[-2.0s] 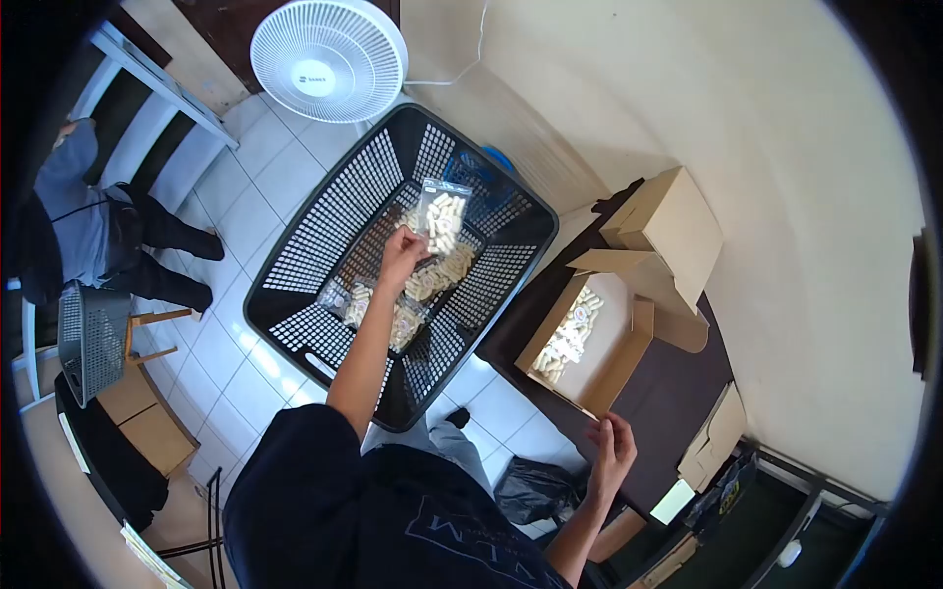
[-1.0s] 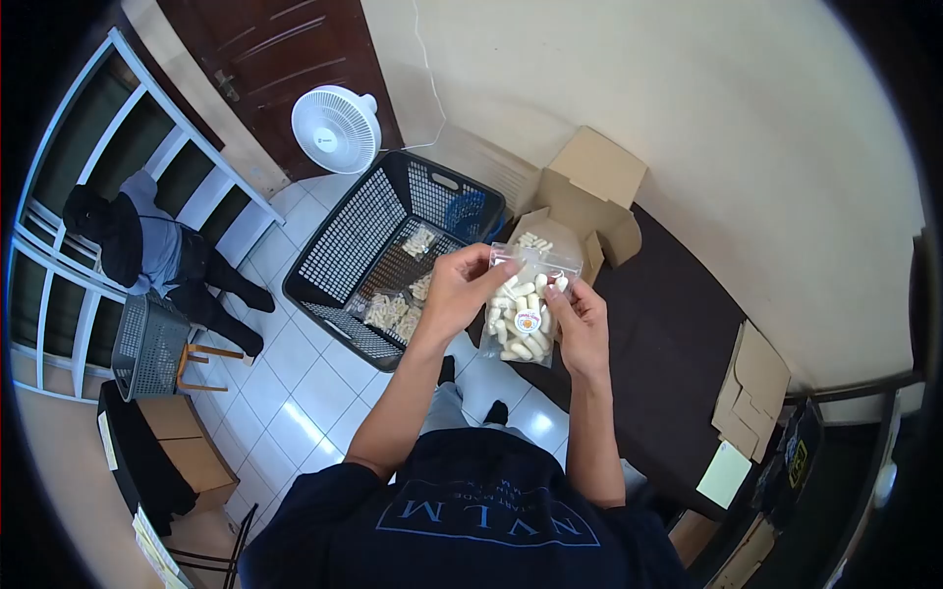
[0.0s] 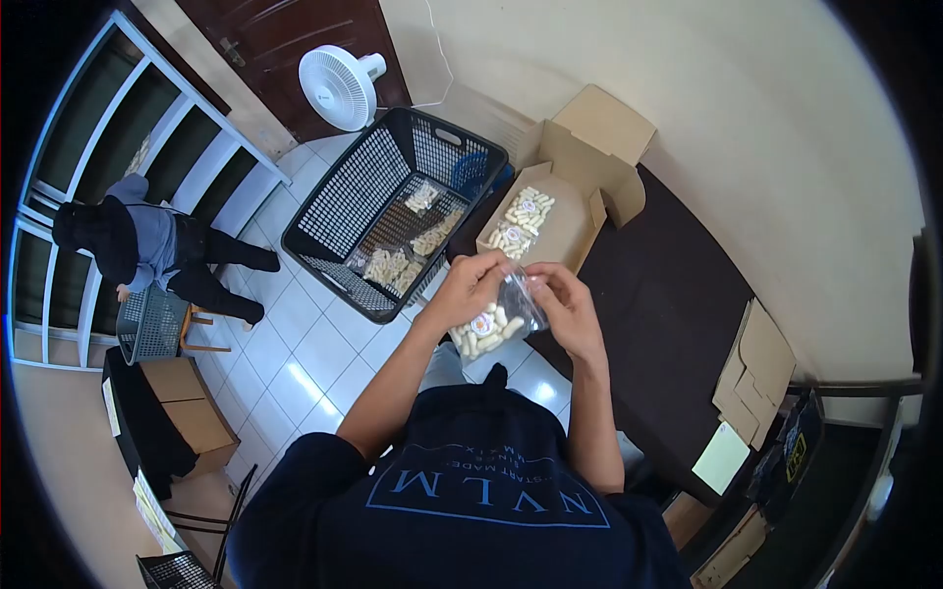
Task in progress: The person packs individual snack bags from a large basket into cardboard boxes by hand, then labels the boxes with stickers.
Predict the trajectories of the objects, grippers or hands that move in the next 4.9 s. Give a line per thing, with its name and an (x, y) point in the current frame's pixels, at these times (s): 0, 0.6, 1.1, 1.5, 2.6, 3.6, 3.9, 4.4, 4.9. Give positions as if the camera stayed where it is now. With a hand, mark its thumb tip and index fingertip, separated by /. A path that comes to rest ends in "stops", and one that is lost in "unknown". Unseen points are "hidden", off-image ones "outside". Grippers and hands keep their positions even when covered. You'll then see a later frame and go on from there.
clear bag of white snacks: (492, 317) (468, 331) (504, 295) (517, 311) (575, 238) (563, 235) (555, 228) (564, 231) (564, 231)
clear bag of white snacks: (423, 197) (423, 197) (423, 197) (423, 197) (423, 197) (423, 197) (423, 197) (424, 194) (410, 159)
left hand: (506, 263)/(504, 278) (475, 276)/(475, 290) (473, 251)/(484, 262) (510, 311)/(511, 301) (424, 276)/(426, 275) (374, 223)/(374, 226) (392, 219)/(386, 221) (423, 197)/(403, 186) (409, 165)/(403, 160)
right hand: (531, 283)/(528, 274) (506, 324)/(511, 333) (498, 314)/(500, 302) (522, 320)/(518, 314) (574, 222)/(566, 212) (547, 213)/(565, 196) (541, 210)/(557, 192) (541, 197)/(562, 189) (478, 184)/(487, 180)

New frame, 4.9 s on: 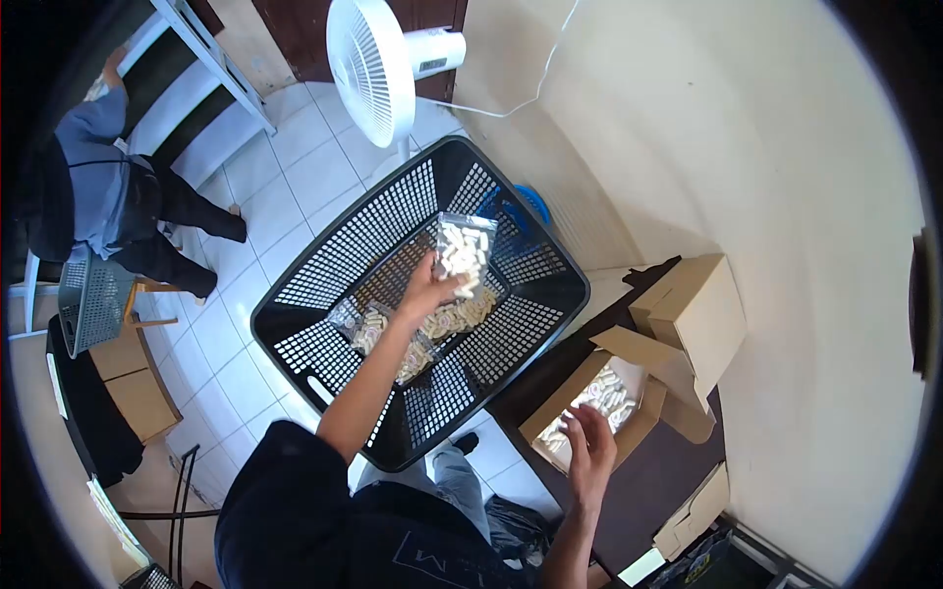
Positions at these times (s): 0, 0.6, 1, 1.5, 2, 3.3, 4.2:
clear bag of white snacks: (463, 255) (582, 515) (584, 561) (562, 567) (549, 582) (629, 475) (588, 444)
left hand: (463, 279)/(453, 256) (572, 538)/(574, 502) (603, 552)/(602, 542) (588, 555)/(573, 557) (583, 563)/(566, 561) (562, 511)/(563, 496) (378, 333)/(364, 322)
right hand: (573, 424)/(581, 405) (585, 531)/(586, 513) (580, 570)/(582, 557) (592, 572)/(595, 558) (579, 576)/(575, 573) (637, 488)/(640, 475) (580, 443)/(594, 439)

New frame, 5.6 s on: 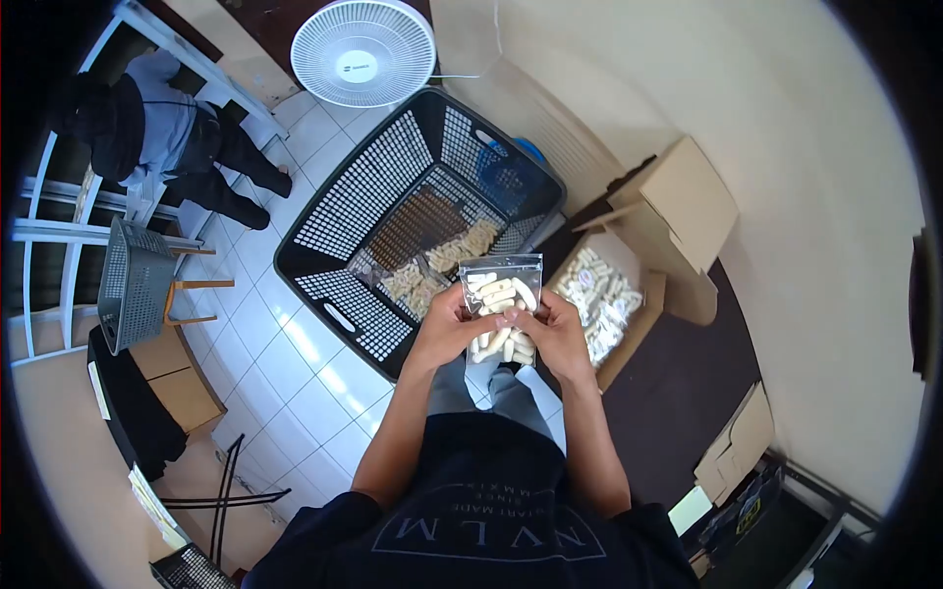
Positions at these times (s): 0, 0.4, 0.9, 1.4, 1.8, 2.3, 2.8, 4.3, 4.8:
clear bag of white snacks: (501, 309) (569, 375) (573, 403) (556, 430) (549, 427) (562, 436) (575, 408) (570, 309) (582, 306)
left hand: (504, 316)/(498, 287) (561, 382)/(563, 356) (563, 359)/(565, 365) (581, 392)/(570, 396) (563, 376)/(550, 385) (586, 389)/(574, 398) (614, 377)/(604, 381) (389, 273)/(391, 280) (398, 262)/(398, 267)
right hand: (511, 307)/(512, 297) (582, 377)/(578, 368) (582, 406)/(581, 400) (581, 404)/(578, 403) (595, 423)/(593, 423) (601, 419)/(598, 419) (599, 410)/(597, 400) (566, 302)/(588, 286) (573, 309)/(584, 312)

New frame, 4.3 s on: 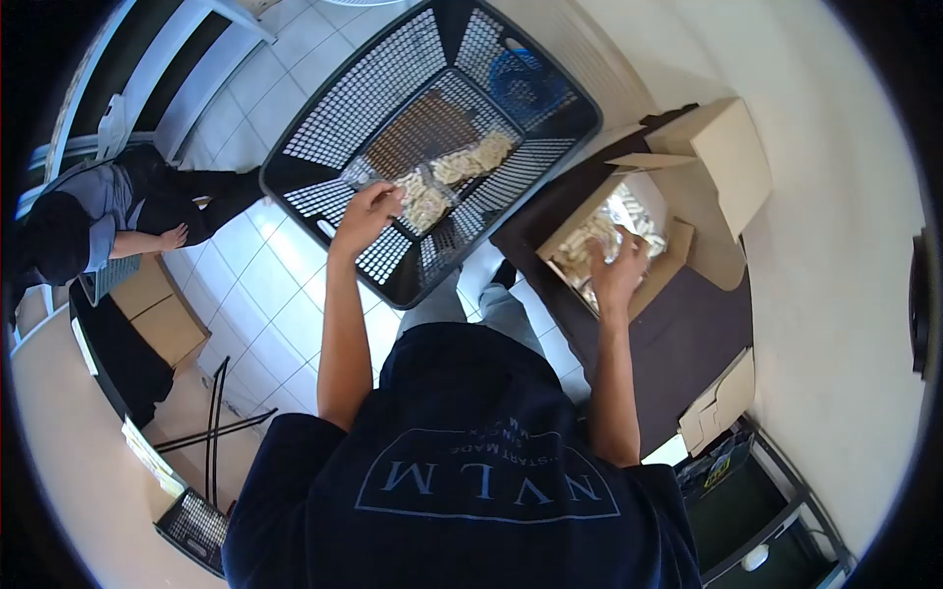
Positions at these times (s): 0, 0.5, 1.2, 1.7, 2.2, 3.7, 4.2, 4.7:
clear bag of white snacks: (597, 247) (609, 246) (641, 246) (625, 255) (609, 236) stops
clear bag of white snacks: (413, 190) (413, 190) (413, 190) (410, 187) (418, 169) (592, 399) (557, 406) (541, 359)
left hand: (400, 191)/(401, 198) (403, 173)/(402, 178) (401, 184)/(394, 176) (408, 193)/(399, 166) (420, 182)/(409, 169) (586, 359)/(587, 356) (580, 370)/(572, 369) (531, 315)/(532, 319)
right hand: (597, 242)/(621, 228) (601, 249)/(609, 252) (654, 253)/(644, 244) (612, 244)/(634, 254) (610, 235)/(620, 236) (600, 402)/(603, 386) (582, 382)/(579, 380) (602, 387)/(599, 396)

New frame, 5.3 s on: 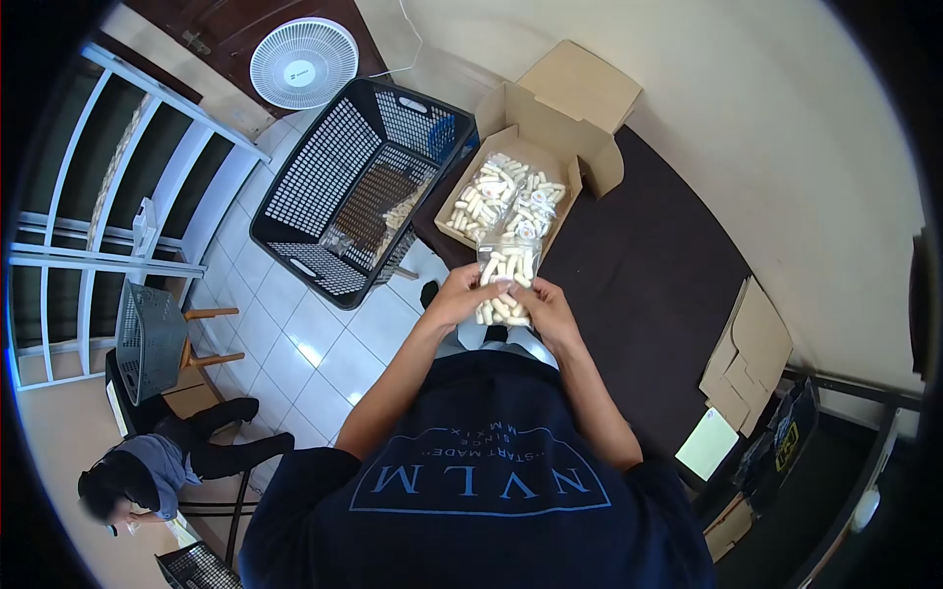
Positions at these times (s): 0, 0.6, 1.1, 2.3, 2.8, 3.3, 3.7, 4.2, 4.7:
clear bag of white snacks: (505, 283) (499, 288) (539, 203) (533, 206) (533, 206) (533, 206) (533, 206) hidden hidden
cardboard box with hinged lid: (511, 196) (511, 196) (511, 196) (511, 196) (519, 205) (515, 210) (515, 209) (513, 206) (509, 218)
left hand: (509, 285)/(509, 275) (493, 278)/(490, 269) (446, 259)/(442, 257) (442, 164)/(436, 157) (494, 127)/(482, 122) (487, 118)/(480, 124) (475, 150)/(471, 150) (457, 176)/(468, 144) (438, 221)/(453, 187)
right hand: (510, 290)/(504, 290) (511, 297)/(500, 298) (544, 212)/(568, 193) (612, 201)/(629, 201) (595, 167)/(609, 174) (598, 166)/(604, 176) (572, 204)/(582, 197) (542, 239)/(571, 197) (494, 262)/(521, 220)

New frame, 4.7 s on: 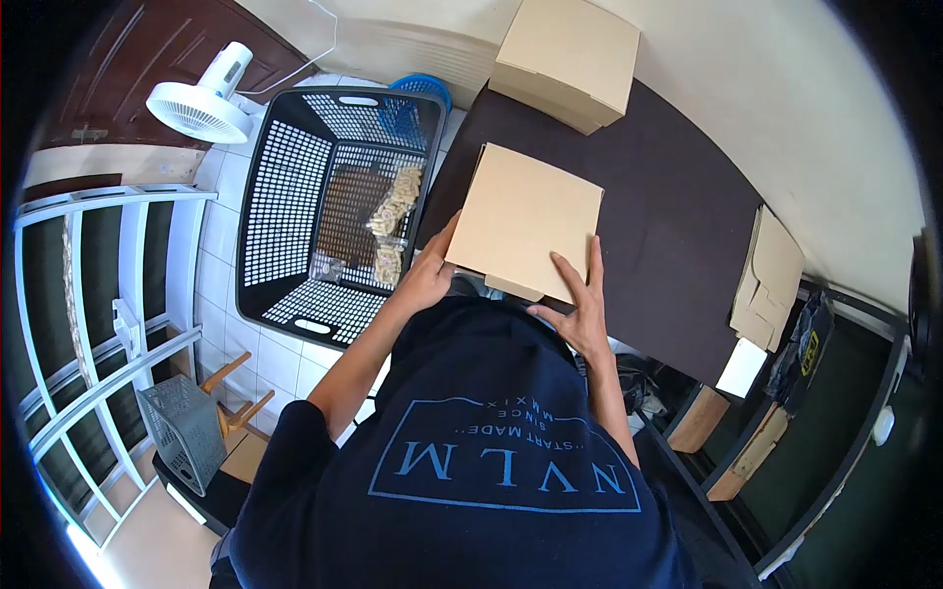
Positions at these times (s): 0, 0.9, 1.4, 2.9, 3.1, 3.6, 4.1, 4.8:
cardboard box with hinged lid: (526, 224) (526, 223) (527, 219) (675, 141) (677, 141) (683, 149) (692, 161) (692, 161)
pale sticker sheet: (741, 368) (741, 368) (741, 368) (741, 368) (741, 368) (741, 368) (739, 369) (714, 371)
left hand: (454, 262)/(457, 216) (453, 271)/(455, 226) (459, 251)/(457, 220) (648, 177)/(651, 146) (655, 197)/(667, 171) (648, 182)/(645, 162) (686, 318)/(684, 315) (712, 353)/(711, 346)

